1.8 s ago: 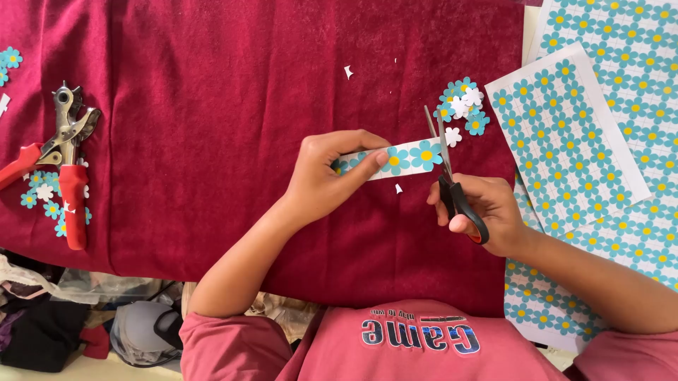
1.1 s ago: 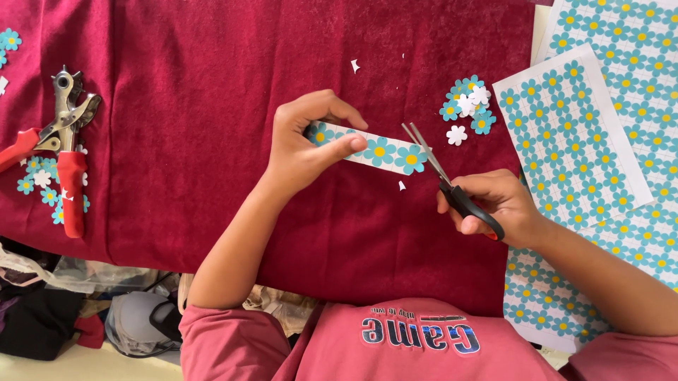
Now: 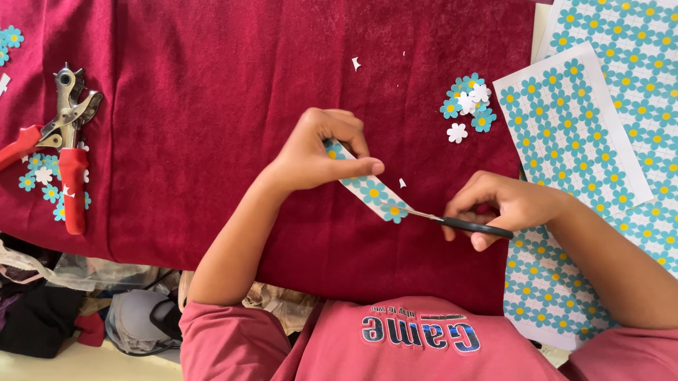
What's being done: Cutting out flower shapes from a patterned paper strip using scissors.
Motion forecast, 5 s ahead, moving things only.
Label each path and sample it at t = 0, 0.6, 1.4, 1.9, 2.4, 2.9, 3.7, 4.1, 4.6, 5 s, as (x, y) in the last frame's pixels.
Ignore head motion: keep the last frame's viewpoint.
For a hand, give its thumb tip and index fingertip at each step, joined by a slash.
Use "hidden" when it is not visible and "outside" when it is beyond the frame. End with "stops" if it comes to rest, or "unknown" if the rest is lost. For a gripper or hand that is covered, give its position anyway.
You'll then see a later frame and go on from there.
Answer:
black-handled scissors: (447, 221) (444, 221) (457, 179) (454, 176) (443, 183) (438, 175) (435, 176) (431, 181) (427, 185) (442, 175)
flower-patterned paper strip: (362, 183) (366, 188) (390, 162) (387, 163) (379, 162) (374, 162) (374, 160) (368, 157) (360, 153) (374, 134)
left hand: (385, 167)/(364, 171) (387, 172)/(372, 172) (393, 143)/(387, 157) (395, 144)/(392, 158) (406, 160)/(405, 164) (402, 154)/(401, 165) (401, 152)/(404, 161) (390, 154)/(391, 156) (386, 154)/(371, 143) (368, 166)/(340, 164)
right hand: (472, 251)/(452, 243) (467, 252)/(453, 241) (484, 223)/(444, 209) (480, 209)/(442, 211) (453, 220)/(435, 210) (445, 207)/(429, 206) (435, 210)/(422, 205) (431, 216)/(424, 209) (432, 218)/(427, 214) (439, 211)/(430, 204)

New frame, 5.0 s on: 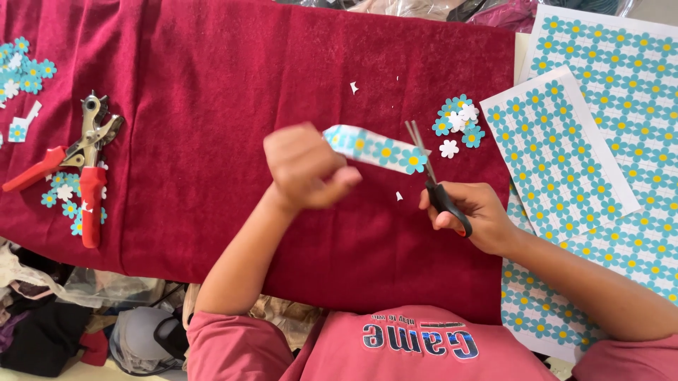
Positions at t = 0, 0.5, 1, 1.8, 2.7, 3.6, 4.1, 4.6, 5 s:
black-handled scissors: (433, 185) (424, 196) stops
flower-patterned paper strip: (369, 147) (336, 142) (343, 139) (388, 119) (415, 127) (424, 141) (434, 147) (441, 152) (438, 139)
left hand: (363, 175)/(338, 174) (399, 166)/(400, 172) (399, 165)/(398, 175) (402, 173)/(389, 171) (397, 165)/(396, 171) (395, 169)/(393, 177) (393, 162)/(391, 167) (396, 162)/(394, 167) (400, 166)/(398, 168)
right hand: (431, 218)/(424, 213) (418, 232)/(415, 212) (422, 226)/(416, 214) (422, 226)/(418, 218) (430, 228)/(422, 219) (439, 238)/(422, 227) (436, 237)/(423, 228) (432, 234)/(424, 225) (434, 230)/(424, 222)

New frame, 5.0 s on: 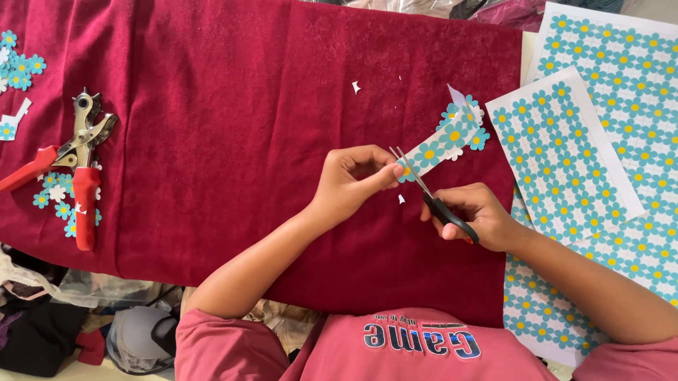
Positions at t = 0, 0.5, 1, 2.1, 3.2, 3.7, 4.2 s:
flower-patterned paper strip: (444, 142) (376, 128) (375, 139) (367, 151) (395, 130) (397, 125) (405, 130)
left hand: (405, 169)/(402, 171) (408, 185)/(407, 194) (407, 188)/(409, 198) (416, 193)/(418, 205) (410, 185)/(411, 199) (408, 182)/(409, 197) (406, 183)/(397, 200)
right hand: (438, 235)/(427, 225) (440, 233)/(424, 225) (448, 240)/(419, 232) (433, 237)/(416, 226) (435, 234)/(415, 216) (431, 231)/(418, 219) (433, 236)/(418, 223)

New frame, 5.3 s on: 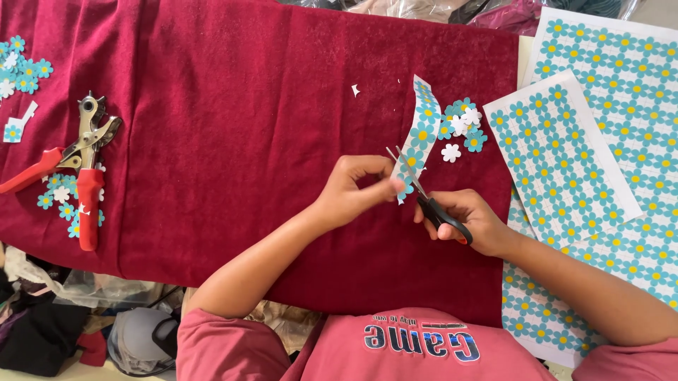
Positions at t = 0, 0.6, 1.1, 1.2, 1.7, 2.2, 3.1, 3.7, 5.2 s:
flower-patterned paper strip: (422, 137) (462, 166) (461, 163) (462, 165) (465, 169) (478, 181) (472, 194) (469, 195) (426, 140)
left hand: (406, 185)/(394, 197) (401, 176)/(398, 195) (400, 180)/(393, 199) (400, 178)/(393, 197) (398, 163)/(396, 180) (402, 168)/(402, 177) (404, 178)/(402, 188) (401, 176)/(400, 188) (407, 186)/(410, 194)
right hand: (433, 234)/(419, 224) (441, 246)/(421, 226) (438, 246)/(421, 229) (439, 246)/(424, 229) (431, 230)/(423, 224) (420, 232)/(421, 224) (432, 240)/(412, 210) (426, 238)/(413, 215) (424, 242)/(409, 221)

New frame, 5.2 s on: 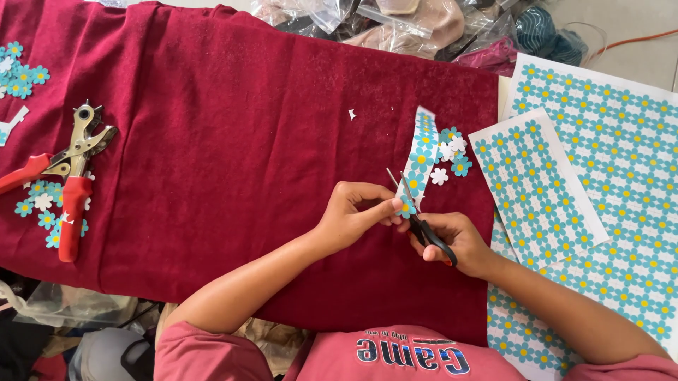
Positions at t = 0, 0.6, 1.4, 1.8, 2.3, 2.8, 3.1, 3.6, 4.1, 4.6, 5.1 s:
black-handled scissors: (417, 221) (419, 223) (416, 216) (417, 218) (416, 212) (417, 211) (416, 211) (421, 207) (429, 201) stops
flower-patterned paper strip: (422, 160) (412, 158) (417, 156) (423, 164) (440, 164) (455, 184) (454, 205) (462, 182) (468, 180) (467, 181) (481, 197)
left hand: (403, 201)/(405, 210) (405, 204)/(407, 213) (398, 199)/(398, 210) (401, 205)/(397, 218) (405, 204)/(401, 209) (396, 193)/(394, 200) (394, 182)/(392, 189) (399, 188)/(400, 195) (326, 343)/(308, 355) (382, 208)/(378, 185) (408, 184)/(412, 187)
right hand: (417, 256)/(402, 237) (416, 256)/(410, 251) (417, 252)/(409, 242) (421, 255)/(410, 243) (417, 246)/(410, 236) (417, 245)/(411, 233) (417, 244)/(415, 238) (419, 240)/(412, 229) (435, 231)/(413, 220) (423, 235)/(413, 219) (429, 235)/(415, 213)

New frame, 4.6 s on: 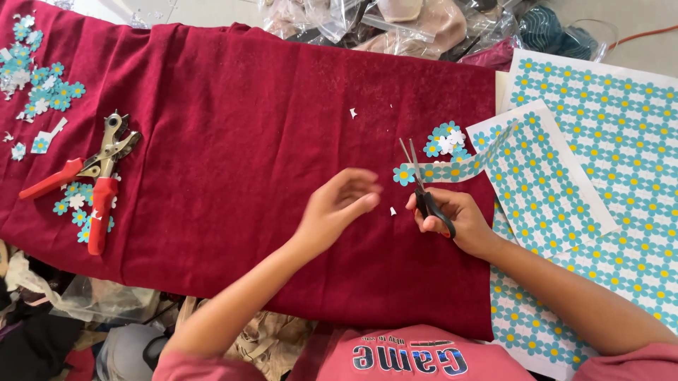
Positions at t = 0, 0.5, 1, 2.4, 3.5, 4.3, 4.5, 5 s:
flower-patterned paper strip: (460, 170) (470, 183) (480, 187) (480, 186) (438, 159) (446, 156) (446, 157) (448, 164)
left hand: (377, 198)/(374, 176) (401, 173)/(405, 177) (394, 165)/(394, 178) (397, 174)/(393, 177) (401, 180)/(403, 189) (396, 173)/(394, 186) (396, 174)/(395, 186) (400, 182)/(398, 192)
right hand: (418, 223)/(410, 210) (424, 223)/(412, 204) (423, 227)/(412, 208) (427, 231)/(410, 216) (418, 225)/(416, 225) (416, 232)/(409, 219) stops

